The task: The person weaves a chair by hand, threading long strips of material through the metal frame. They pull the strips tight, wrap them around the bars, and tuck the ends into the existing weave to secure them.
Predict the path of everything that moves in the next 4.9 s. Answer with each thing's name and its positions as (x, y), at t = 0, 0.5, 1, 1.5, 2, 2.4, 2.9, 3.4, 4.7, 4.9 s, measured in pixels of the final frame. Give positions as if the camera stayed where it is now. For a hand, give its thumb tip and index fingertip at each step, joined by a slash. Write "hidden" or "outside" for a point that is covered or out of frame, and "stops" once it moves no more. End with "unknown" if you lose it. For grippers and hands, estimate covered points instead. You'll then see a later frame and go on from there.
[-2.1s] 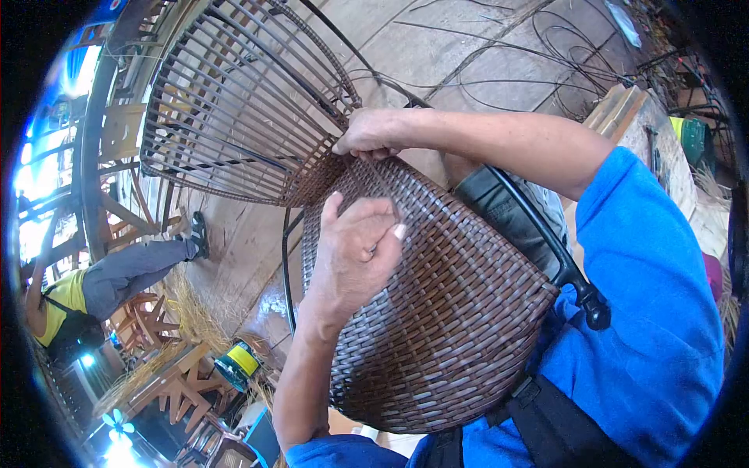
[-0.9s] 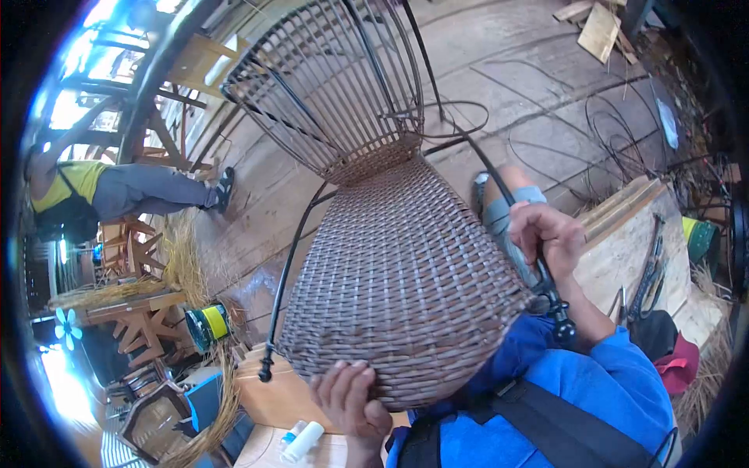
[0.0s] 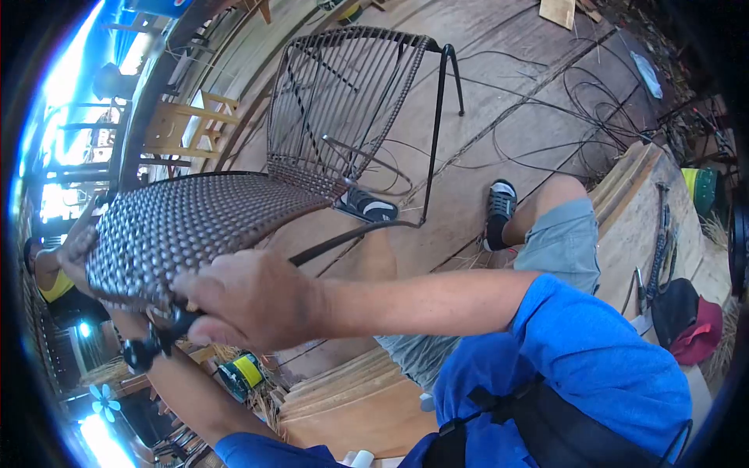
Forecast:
long brown weaving strip: (374, 167) (387, 176) (406, 173) (442, 185) (424, 201) (396, 203) (395, 209) (391, 215) (464, 208) (444, 196)
left hand: (74, 241)/(88, 227) (316, 287)/(306, 286) (448, 256)/(451, 254) (421, 196)/(427, 194) (396, 199)/(407, 196) (417, 220)/(423, 220) (413, 225)/(422, 226) (395, 215)/(401, 213) (538, 276)/(536, 274) (492, 225)/(500, 226)
right hand: (201, 341)/(194, 288) (384, 186)/(378, 174) (402, 170)/(405, 165) (463, 209)/(469, 204) (451, 212)/(442, 205) (393, 153)/(390, 146) (405, 182)/(406, 176) (405, 225)/(411, 216) (448, 197)/(449, 191) (441, 192)/(442, 192)

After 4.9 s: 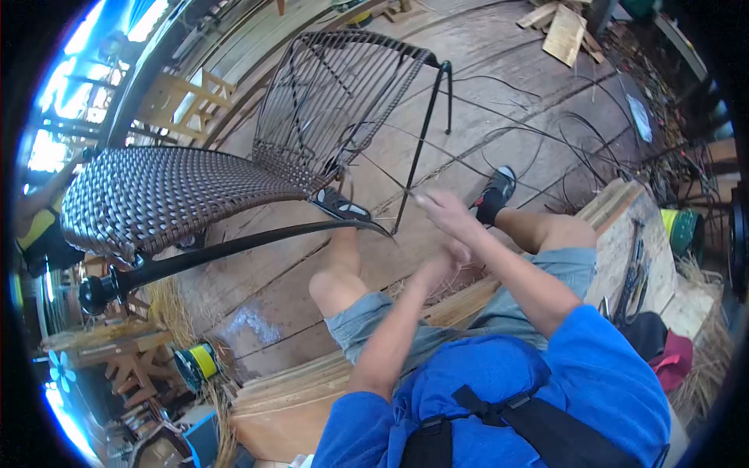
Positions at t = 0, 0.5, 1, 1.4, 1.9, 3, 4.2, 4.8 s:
long brown weaving strip: (419, 205) (412, 209) (424, 203) (437, 225) (445, 221) (447, 229) (430, 230) (437, 242)
left hand: (463, 239)/(471, 242) (497, 295)/(499, 286) (483, 276)/(485, 282) (395, 187)/(411, 190) (441, 219)/(446, 227) (418, 210)/(431, 213) (382, 190)/(391, 190) (367, 189)/(380, 190)
right hand: (417, 199)/(417, 200) (399, 184)/(401, 196) (418, 194)/(426, 195) (485, 263)/(493, 265) (463, 239)/(468, 236) (457, 239)/(465, 243) (474, 247)/(478, 249) (476, 254)/(482, 253)

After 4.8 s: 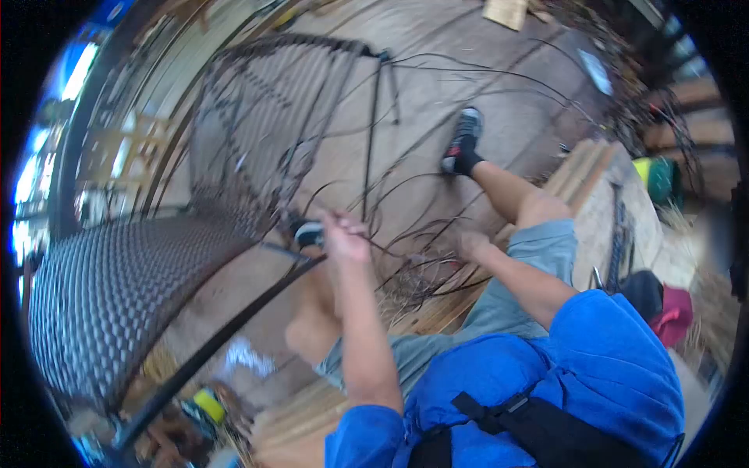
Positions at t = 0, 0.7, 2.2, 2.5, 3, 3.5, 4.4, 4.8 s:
long brown weaving strip: (410, 252) (416, 245) (416, 249) (421, 245) (406, 243) (393, 240) (377, 243) (376, 242)
left hand: (321, 214)/(335, 212) (391, 235)/(406, 242) (430, 261)/(428, 264) (359, 221)/(347, 212) (328, 230)/(291, 229) (313, 204)/(299, 198) (322, 220)/(322, 211) (331, 226)/(330, 220)
right hand: (453, 252)/(459, 247) (419, 225)/(424, 220) (438, 197)/(436, 193) (652, 129)/(651, 128) (396, 185)/(395, 174) (345, 181)/(348, 183) (339, 170)/(337, 170) (258, 167)/(248, 160)

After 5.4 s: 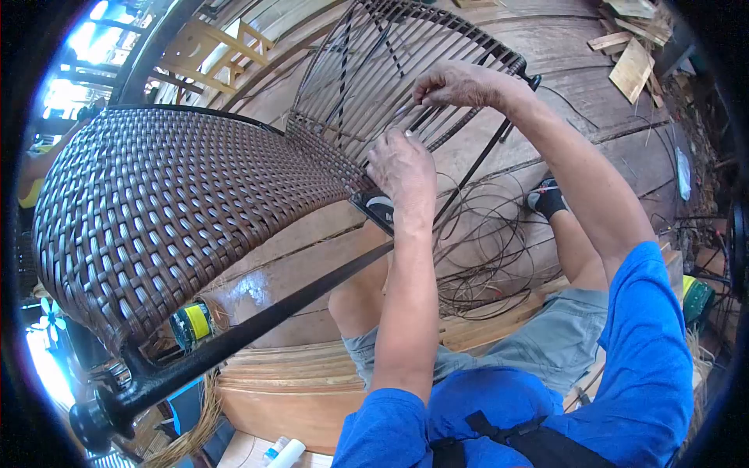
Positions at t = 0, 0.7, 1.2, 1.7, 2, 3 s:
long brown weaving strip: (477, 246) (478, 236) (473, 236) (477, 233) (474, 233) (455, 272)
left hand: (407, 137)/(400, 133) (412, 131)/(406, 127) (413, 129)/(405, 126) (416, 127)/(405, 127) (430, 167)/(411, 148) (418, 247)/(426, 248)
right hand: (428, 105)/(418, 101) (444, 104)/(438, 103) (439, 100)/(422, 103) (435, 126)/(429, 113) (430, 121)/(429, 111) (401, 248)/(407, 243)

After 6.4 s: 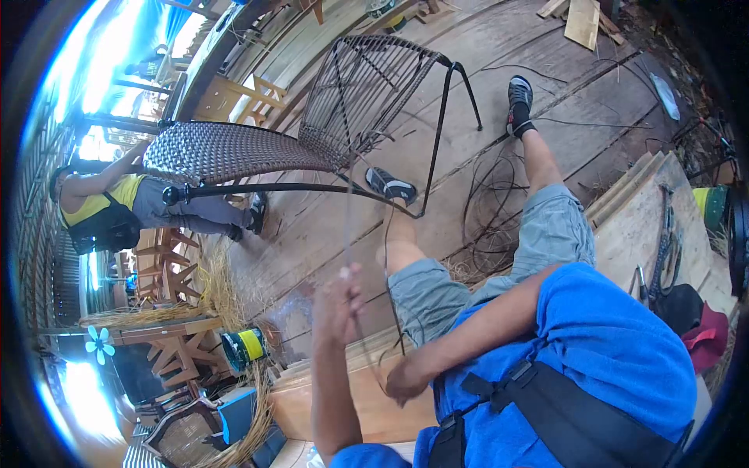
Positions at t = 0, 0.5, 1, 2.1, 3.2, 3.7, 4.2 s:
long brown weaving strip: (357, 292) (348, 295) (367, 270) (389, 202) (334, 325) (350, 339) (331, 254)
left hand: (339, 286)/(350, 289) outside (335, 208)/(346, 212) (355, 203)/(363, 206) (244, 409)/(232, 399) (232, 309)/(239, 300) (214, 423)/(213, 419)
right hand: (400, 397)/(399, 387) (310, 221)/(313, 238) (375, 289)/(387, 292) (676, 168)/(656, 135) (278, 341)/(283, 333) outside (337, 217)/(340, 210)

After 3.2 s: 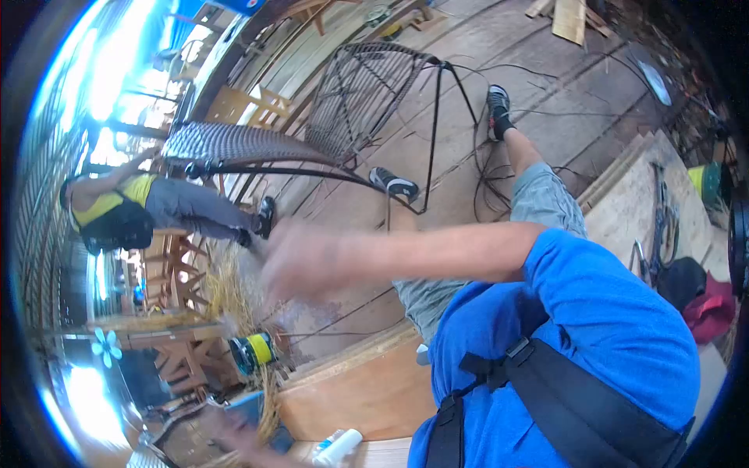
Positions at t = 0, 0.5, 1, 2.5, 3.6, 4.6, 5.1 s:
long brown weaving strip: (339, 298) (353, 296) (337, 234) (317, 307) (356, 230) (365, 262) (340, 263)
left hand: (249, 392)/(237, 383) (243, 273)/(250, 267) (217, 401)/(216, 398) (286, 243)/(283, 232) (348, 262)/(357, 258) (368, 214)/(359, 214) (315, 295)/(314, 298)
right hand: (285, 296)/(290, 289) (296, 454)/(264, 444) (343, 202)/(345, 195) outside/(275, 463) (354, 157)/(354, 164) (672, 83)/(672, 73) (449, 172)/(448, 171)

